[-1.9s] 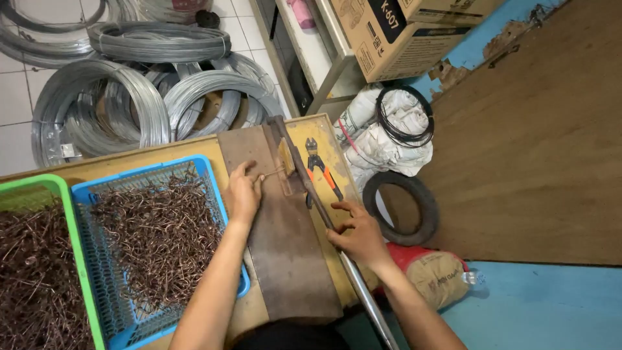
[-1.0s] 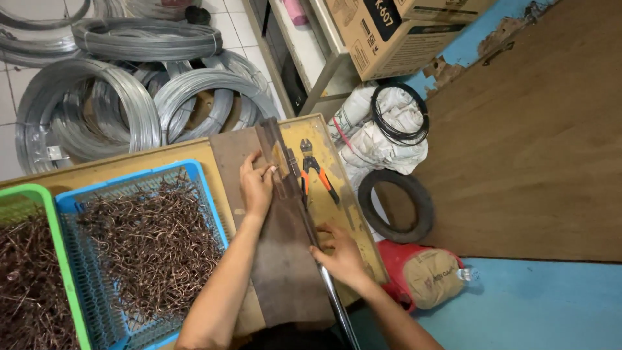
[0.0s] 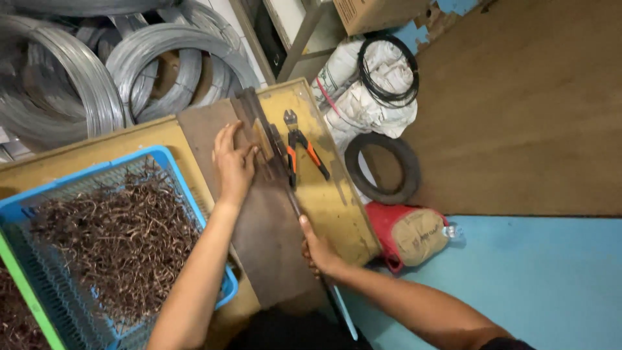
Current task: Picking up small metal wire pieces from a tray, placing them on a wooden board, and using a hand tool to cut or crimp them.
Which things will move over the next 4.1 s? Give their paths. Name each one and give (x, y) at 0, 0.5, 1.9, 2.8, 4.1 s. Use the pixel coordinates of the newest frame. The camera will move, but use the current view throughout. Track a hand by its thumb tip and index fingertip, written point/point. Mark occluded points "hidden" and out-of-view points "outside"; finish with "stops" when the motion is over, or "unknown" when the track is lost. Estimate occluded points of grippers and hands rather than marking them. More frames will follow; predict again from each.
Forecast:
long metal press lever: (300, 216) (293, 202) (294, 212) (296, 220) (308, 241)
right hand: (303, 218)/(303, 253) (301, 219)/(307, 252) (300, 217)/(302, 251) (298, 220)/(301, 251) (311, 218)/(321, 219)

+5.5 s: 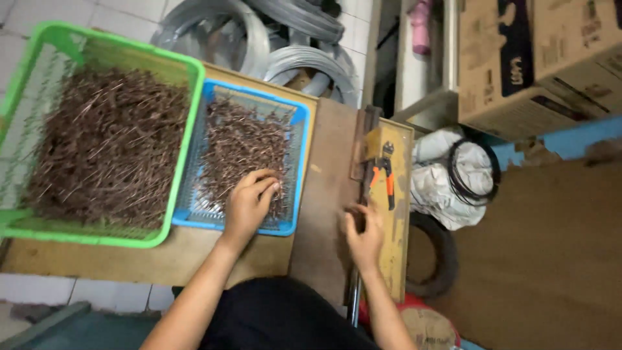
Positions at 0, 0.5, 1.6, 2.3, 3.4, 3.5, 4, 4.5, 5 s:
long metal press lever: (361, 222) (318, 227) (318, 227) (318, 227) (383, 217) (386, 217) (427, 200) (422, 200) (413, 201)
small copper wire piece: (279, 182) (240, 160) hidden hidden hidden hidden hidden hidden hidden
small copper wire piece: hidden hidden hidden (167, 146) (352, 145) (351, 144) (353, 152) (353, 152) (362, 149)
left hand: (277, 185)/(279, 180) (235, 168)/(236, 167) (121, 187)/(116, 185) (132, 181)/(113, 167) (342, 144)/(342, 143) (340, 143)/(341, 142) (344, 149)/(344, 148) (347, 151)/(345, 152) (357, 147)/(357, 147)
right hand: (347, 214)/(356, 205) (246, 160)/(243, 152) (143, 152)/(137, 134) (180, 139)/(178, 142) (355, 230)/(364, 236) (360, 233)/(367, 235) (394, 217)/(398, 227) (389, 221)/(392, 229) (378, 225)/(385, 235)

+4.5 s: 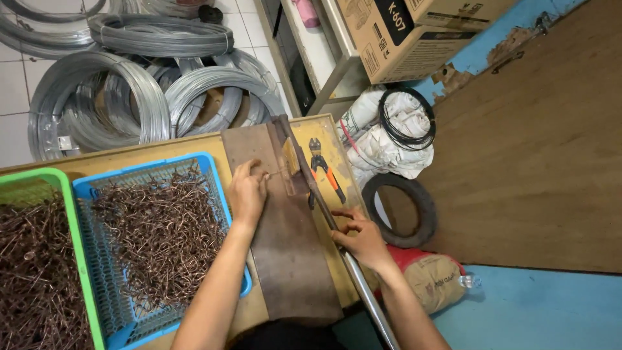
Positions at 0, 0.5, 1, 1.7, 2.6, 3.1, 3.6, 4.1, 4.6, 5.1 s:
long metal press lever: (333, 227) (328, 229) (330, 226) (322, 228) (318, 205) (311, 206) (310, 207) (310, 212) stops
small copper wire piece: (274, 173) (281, 167) (286, 168) (288, 164) (289, 160) (286, 157) (284, 157) (286, 162) stops
left hand: (268, 175)/(267, 177) (275, 167)/(276, 168) (281, 171)/(280, 169) (286, 162)/(287, 162) stops
right hand: (331, 235)/(337, 242) (324, 243)/(334, 248) (324, 238)/(335, 244) (322, 238)/(312, 256) (319, 224)/(322, 258) (318, 228)/(321, 257) (318, 231)/(322, 258) (318, 232)/(319, 260) (317, 227)/(317, 246) (315, 230)/(315, 257)

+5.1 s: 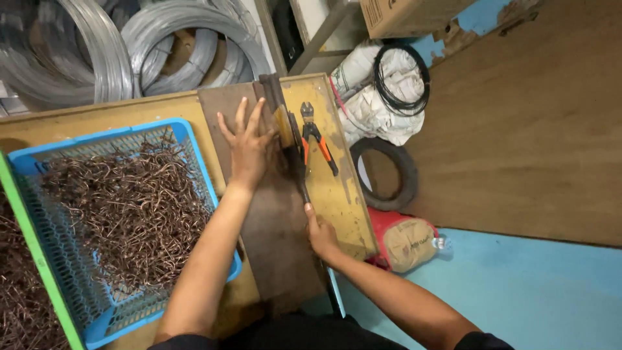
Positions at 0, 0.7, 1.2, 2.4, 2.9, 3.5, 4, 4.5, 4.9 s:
long metal press lever: (305, 198) (305, 200) (307, 208) (337, 199) (329, 201) (308, 207) stops
small copper wire piece: (277, 134) (276, 132) (277, 137) (283, 146) (283, 168) (240, 217) (200, 281) (142, 247) hidden
left hand: (278, 135)/(276, 133) (277, 136)/(275, 133) (278, 138)/(280, 136) (279, 147)/(276, 141) (279, 173)/(276, 168) (235, 228)/(229, 222) (201, 300)/(198, 295) (141, 260)/(142, 256) (104, 292)/(106, 284)
right hand: (306, 208)/(305, 233) (306, 208)/(307, 238) (308, 215)/(306, 233) (330, 203)/(336, 205) (323, 209)/(332, 217) (305, 214)/(311, 217) (219, 276)/(212, 265) (146, 237)/(147, 225) (92, 253)/(98, 237)

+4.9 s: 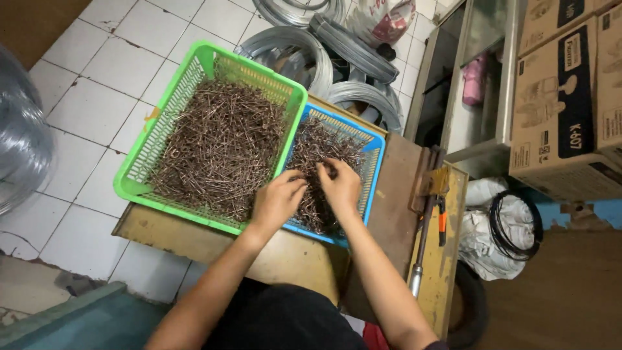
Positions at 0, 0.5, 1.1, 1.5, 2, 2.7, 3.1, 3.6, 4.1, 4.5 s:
long metal press lever: (420, 251) (420, 251) (420, 251) (420, 251) (417, 251) (458, 247) (456, 245) (455, 248) (445, 247) (455, 246)
small copper wire piece: hidden hidden (307, 184) (368, 203) (420, 193) (418, 186) (423, 185) (426, 187) stops
left hand: (306, 189)/(307, 186) (252, 173)/(246, 163) (293, 187)/(296, 180) (356, 202)/(361, 199) (409, 189)/(409, 187) (413, 185)/(413, 184) (418, 184)/(418, 184) (422, 188)/(423, 186) (426, 187)/(425, 186) (425, 183)/(424, 181)
right hand: (318, 165)/(325, 160) (278, 151)/(283, 148) (323, 180)/(315, 189) (381, 207)/(374, 207) (409, 256)/(415, 266) (451, 250)/(458, 260) (449, 249)/(455, 262) (446, 248)/(452, 262) (437, 249)/(444, 262) (447, 247)/(453, 261)

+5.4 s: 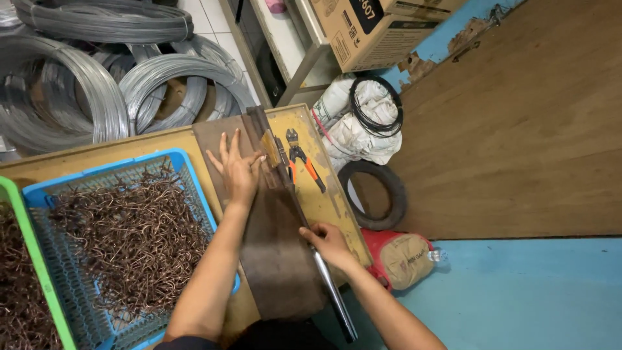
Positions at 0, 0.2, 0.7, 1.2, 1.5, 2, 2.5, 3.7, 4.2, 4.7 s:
long metal press lever: (304, 224) (304, 224) (301, 222) (297, 217) (298, 214) (297, 214) (295, 213) (312, 208) (316, 205) (304, 227)
small copper wire piece: (267, 157) (267, 157) (267, 155) (266, 156) (265, 155) (266, 154) (265, 155) (267, 166) (271, 173) (258, 184)
left hand: (263, 159)/(262, 155) (264, 159)/(263, 155) (266, 159)/(265, 155) (266, 158)/(262, 154) (263, 160)/(261, 153) (263, 158)/(269, 151) (265, 156)/(264, 154) (266, 168)/(265, 165) (268, 176)/(267, 172) (248, 190)/(247, 186)
right hand: (301, 231)/(308, 238) (308, 219)/(293, 244) (305, 209)/(302, 248) (298, 214)/(303, 248) (296, 216)/(300, 250) (301, 219)/(307, 247) (293, 216)/(296, 244) (311, 216)/(324, 219) (315, 213)/(328, 217) (300, 234)/(314, 236)

